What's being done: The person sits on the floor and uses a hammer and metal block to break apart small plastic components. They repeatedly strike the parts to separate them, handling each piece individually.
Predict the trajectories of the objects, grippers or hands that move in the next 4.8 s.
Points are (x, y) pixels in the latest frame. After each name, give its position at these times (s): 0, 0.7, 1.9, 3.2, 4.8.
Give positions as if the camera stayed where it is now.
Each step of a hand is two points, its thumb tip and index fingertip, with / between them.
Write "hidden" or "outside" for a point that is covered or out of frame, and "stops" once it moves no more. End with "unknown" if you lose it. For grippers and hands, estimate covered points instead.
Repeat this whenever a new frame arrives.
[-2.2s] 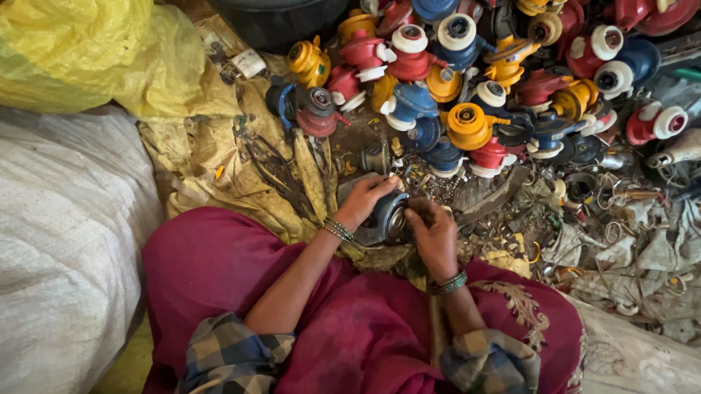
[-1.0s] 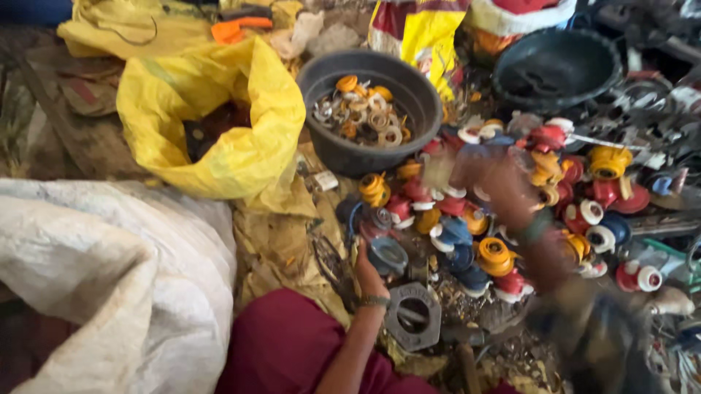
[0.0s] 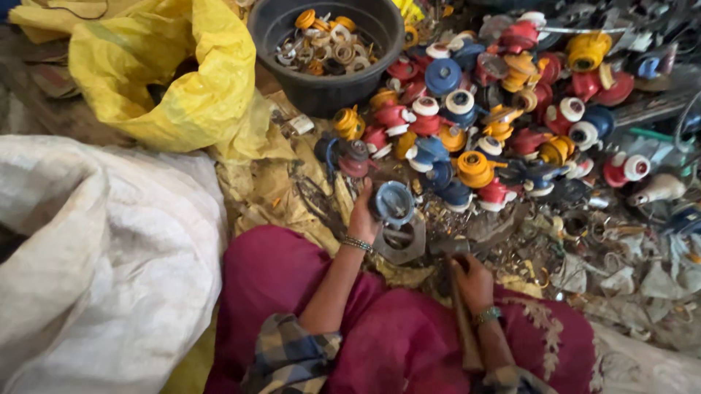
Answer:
blue gas regulator body: (393, 202) (383, 218) (398, 223) (376, 210) (386, 208)
wooden-handled hammer: (461, 298) (467, 299) (470, 300) (446, 252) (412, 247)
left hand: (366, 181)/(383, 182) (378, 201)/(363, 197) (401, 220)/(393, 231) (377, 220)/(369, 219) (377, 221)/(373, 220)
right hand: (456, 260)/(460, 255) (450, 259)/(455, 251) (452, 260)/(457, 253) (434, 270)/(446, 261) (420, 254)/(432, 248)

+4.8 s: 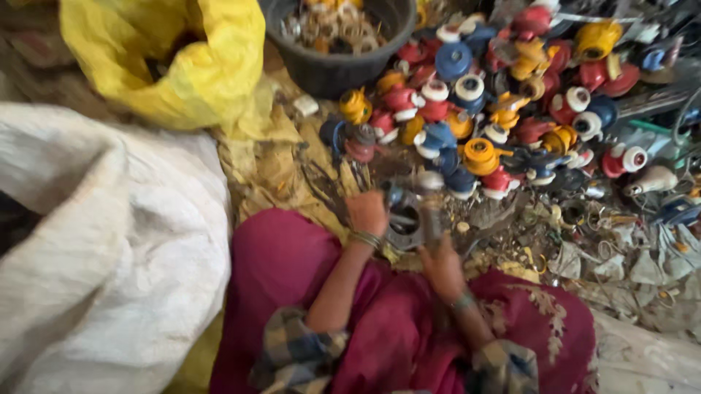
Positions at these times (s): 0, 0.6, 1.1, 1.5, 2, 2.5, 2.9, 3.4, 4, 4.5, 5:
blue gas regulator body: (392, 195) (387, 193) (385, 195) (391, 202) (387, 197) (377, 194) (386, 196) (386, 198) (390, 207) stops
wooden-handled hammer: (433, 232) (504, 233) (617, 236) (451, 252) (583, 245) (504, 269) (498, 248) (446, 243) (505, 256) (452, 284) (454, 289)
left hand: (383, 207)/(379, 206) (386, 206)/(379, 205) (385, 204)/(378, 204) (387, 206)/(380, 204) (388, 206)/(379, 206) (379, 199)/(369, 195) (385, 205)/(378, 199) (383, 202)/(374, 199) (396, 205)/(383, 195) (388, 224)/(378, 212) (392, 190)/(372, 212)
right hand: (429, 241)/(442, 235) (463, 235)/(475, 226) (579, 248)/(574, 231) (442, 248)/(449, 248) (492, 261)/(499, 256) (489, 278)/(492, 274) (488, 260)/(491, 258) (454, 249)/(463, 249) (495, 261)/(495, 262) (448, 270)/(445, 278) (447, 269)/(444, 276)

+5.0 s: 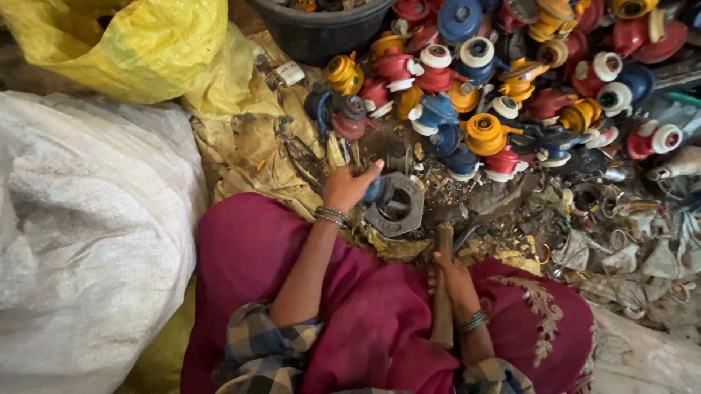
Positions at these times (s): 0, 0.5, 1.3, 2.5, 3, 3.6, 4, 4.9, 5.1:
blue gas regulator body: (373, 188) (383, 173) (379, 174) (400, 186) (398, 190) (394, 185) (389, 188) (396, 187) (400, 189)
wooden-handled hammer: (444, 274) (442, 274) (448, 257) (432, 248) (644, 283) (437, 256) (524, 238) (484, 261) (490, 260)
left hand: (380, 167)/(359, 190) (381, 183)/(372, 177) (381, 185)/(374, 182) (389, 185)/(387, 183) (408, 203)/(399, 199) (389, 208)/(392, 199) (382, 209)/(387, 201) (400, 198)/(397, 189) (403, 184)/(397, 178)
right hand: (438, 253)/(434, 259) (436, 254)/(436, 259) (438, 255)/(445, 254) (428, 230)/(440, 229) (607, 275)/(611, 254) (429, 250)/(438, 252) (496, 248)/(495, 250) (490, 242)/(482, 244) (494, 245)/(489, 245)

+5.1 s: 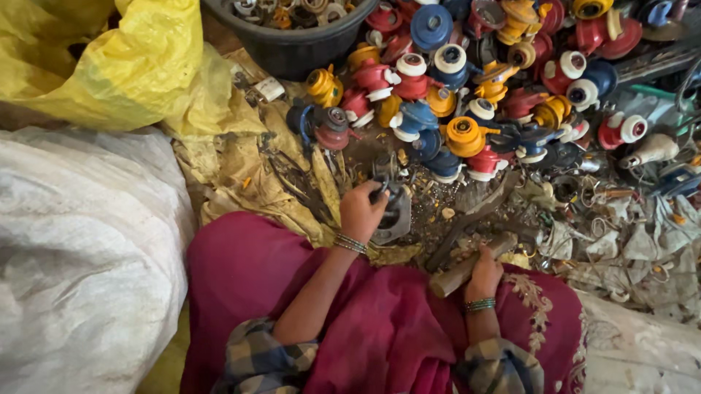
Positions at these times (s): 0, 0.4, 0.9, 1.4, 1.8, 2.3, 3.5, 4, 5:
blue gas regulator body: (383, 198) (383, 198) (376, 199) (376, 199) (376, 199) (376, 199) (376, 199) (376, 199) (381, 179)
wooden-handled hammer: (478, 260) (460, 255) (454, 262) (459, 263) (453, 267) (470, 266) stops
metal pincers: (294, 178) (294, 178) (294, 178) (290, 168) (322, 190) (401, 246) (389, 268) (405, 258) (375, 212)
left hand: (386, 193)/(379, 187) (399, 208)/(387, 196) (313, 184)/(312, 186) (314, 167)/(306, 160) (301, 185)/(299, 178) (360, 206)/(356, 206) (368, 276)/(348, 237) (364, 293)/(354, 246) (338, 205)/(328, 204)
right hand: (481, 246)/(476, 245) (469, 244)/(477, 239) (464, 241)/(481, 237) (462, 241)/(480, 235) (457, 240)/(478, 233) (418, 252)/(435, 234) (366, 236)/(348, 238) (370, 235)/(358, 249) (444, 236)/(443, 227)

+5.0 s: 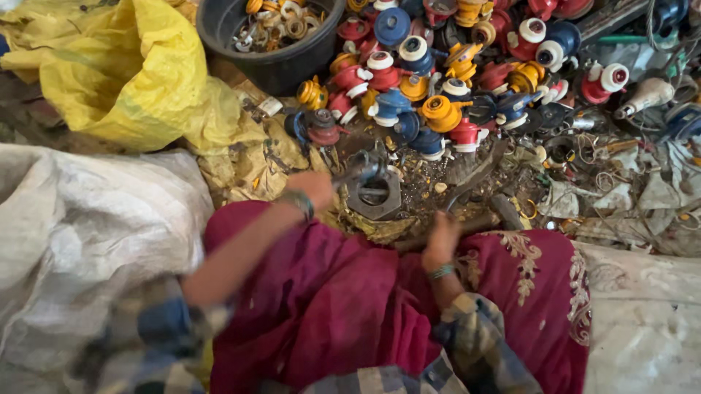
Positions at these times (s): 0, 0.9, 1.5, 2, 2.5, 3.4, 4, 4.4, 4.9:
blue gas regulator body: (367, 167) (364, 194) (368, 187) (371, 181) (375, 184) (367, 182) (361, 189) stops
wooden-handled hammer: (460, 230) (449, 232) (448, 232) (450, 228) (448, 231) (443, 221) (407, 226) (505, 175) (504, 165)
metal pincers: (340, 180) hidden hidden (351, 165) hidden hidden hidden (342, 166) (339, 169)
left hand: (329, 192)/(322, 194) (374, 181)/(340, 175) (366, 189)/(357, 173) (371, 164)/(365, 158) (384, 175)/(390, 170) (353, 129)/(357, 147) (346, 131)/(354, 146) (339, 132)/(346, 149) (315, 131)/(325, 150)
right hand: (436, 213)/(436, 207) (447, 227)/(448, 224) (443, 229)/(447, 228) (444, 228)/(442, 227) (444, 227)/(444, 229) (435, 230)/(443, 227) (402, 238)/(418, 230) (442, 213)/(452, 206) (479, 204)/(481, 206)

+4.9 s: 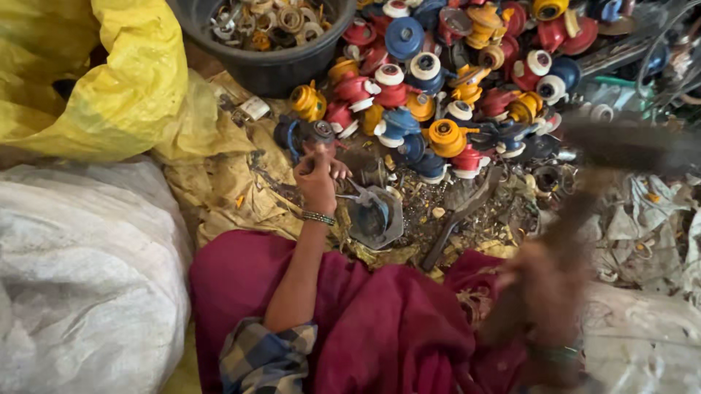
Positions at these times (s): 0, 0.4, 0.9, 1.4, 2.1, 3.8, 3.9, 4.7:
wooden-handled hammer: (570, 224) (423, 250) (596, 258) (543, 217) (455, 265) (480, 242) (590, 221) (457, 263)
metal pincers: (347, 190) (345, 186) (341, 191) (333, 190) (326, 188) (323, 194) stops
left hand: (320, 145)/(330, 167) (317, 148)/(326, 158) (310, 147)/(319, 164) (296, 148)/(308, 166) (281, 154)/(296, 174) (294, 160)/(303, 171) (288, 160)/(294, 175) (279, 168)/(292, 179)
right hand: (522, 252)/(521, 253) (412, 254)/(427, 243) (478, 246)/(486, 237) (508, 243)/(508, 244) (444, 266)/(448, 263) (472, 260)/(474, 272) (535, 254)/(530, 256) (451, 252)/(447, 258)

